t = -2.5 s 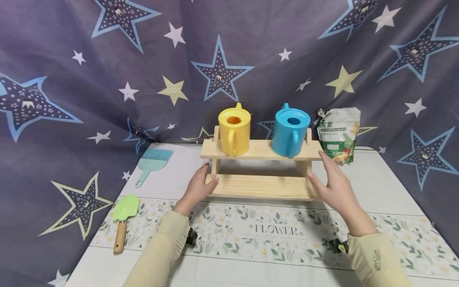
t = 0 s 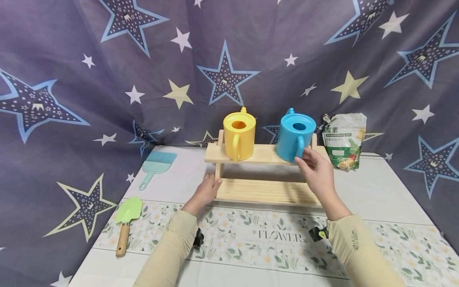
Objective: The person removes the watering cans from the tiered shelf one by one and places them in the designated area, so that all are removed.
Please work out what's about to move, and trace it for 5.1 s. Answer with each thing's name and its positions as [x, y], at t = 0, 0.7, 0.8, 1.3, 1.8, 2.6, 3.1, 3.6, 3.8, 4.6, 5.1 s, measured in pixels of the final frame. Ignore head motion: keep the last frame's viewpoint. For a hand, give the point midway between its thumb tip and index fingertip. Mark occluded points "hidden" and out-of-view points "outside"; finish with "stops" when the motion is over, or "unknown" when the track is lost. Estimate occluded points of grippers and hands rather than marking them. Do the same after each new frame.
blue plastic watering can: [296, 137] [296, 138] [295, 139] [300, 141] [307, 142] [322, 144] [335, 147] [346, 148] [351, 150] [365, 157] [368, 161]
right hand: [292, 152] [293, 151] [294, 151] [301, 153] [309, 156] [326, 161] [339, 164] [350, 166] [355, 167] [371, 174] [376, 178]

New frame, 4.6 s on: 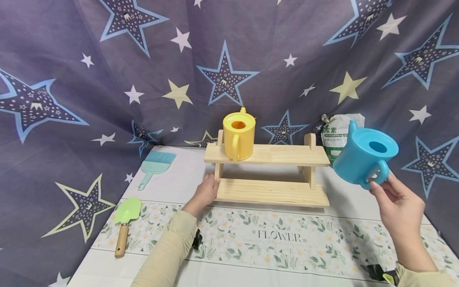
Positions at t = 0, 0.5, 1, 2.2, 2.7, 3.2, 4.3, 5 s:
blue plastic watering can: [364, 157] [367, 161] [367, 167] [360, 177] [357, 179] [352, 181] [349, 186] [349, 185]
right hand: [370, 174] [374, 178] [374, 184] [365, 192] [361, 194] [357, 195] [355, 201] [358, 199]

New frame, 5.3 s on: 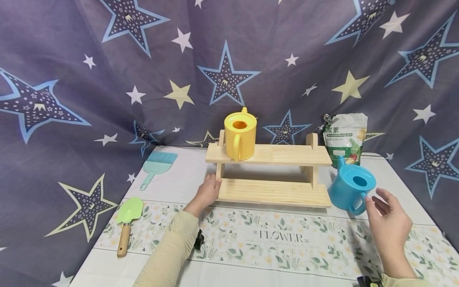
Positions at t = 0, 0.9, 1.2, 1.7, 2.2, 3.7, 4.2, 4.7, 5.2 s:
right hand: [368, 191] [337, 177] [328, 172] [315, 167] [305, 165] [274, 159] [264, 158] [253, 159] [241, 159]

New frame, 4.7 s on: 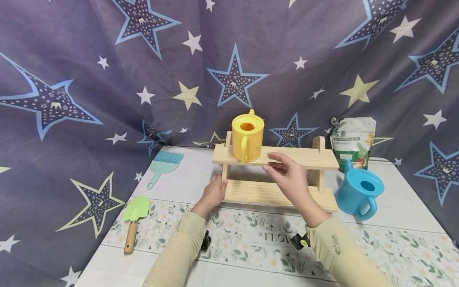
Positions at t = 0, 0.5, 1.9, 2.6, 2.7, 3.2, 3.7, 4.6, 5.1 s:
yellow plastic watering can: [247, 138] [247, 138] [247, 138] [250, 138] [251, 138] [262, 137] [272, 140] [290, 146] [301, 150]
right hand: [260, 161] [248, 160] [237, 153] [250, 154] [251, 154] [263, 153] [274, 157] [295, 164] [306, 168]

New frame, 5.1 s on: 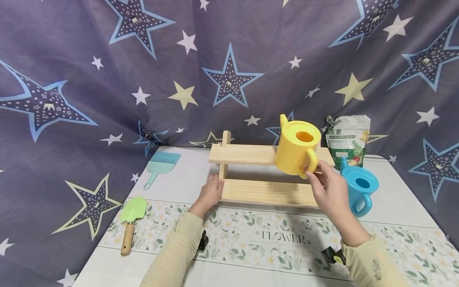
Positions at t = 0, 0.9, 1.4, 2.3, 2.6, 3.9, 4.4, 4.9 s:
yellow plastic watering can: [297, 148] [320, 155] [335, 156] [355, 158] [364, 159] [401, 164] [414, 169] [412, 178]
right hand: [302, 166] [325, 172] [342, 175] [366, 177] [374, 176] [414, 181] [423, 185] [423, 196]

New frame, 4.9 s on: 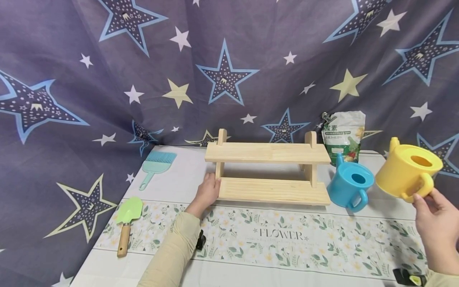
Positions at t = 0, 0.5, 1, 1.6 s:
yellow plastic watering can: [407, 172] [399, 180] [391, 186] [388, 190]
right hand: [417, 190] [409, 197] [399, 202] [395, 206]

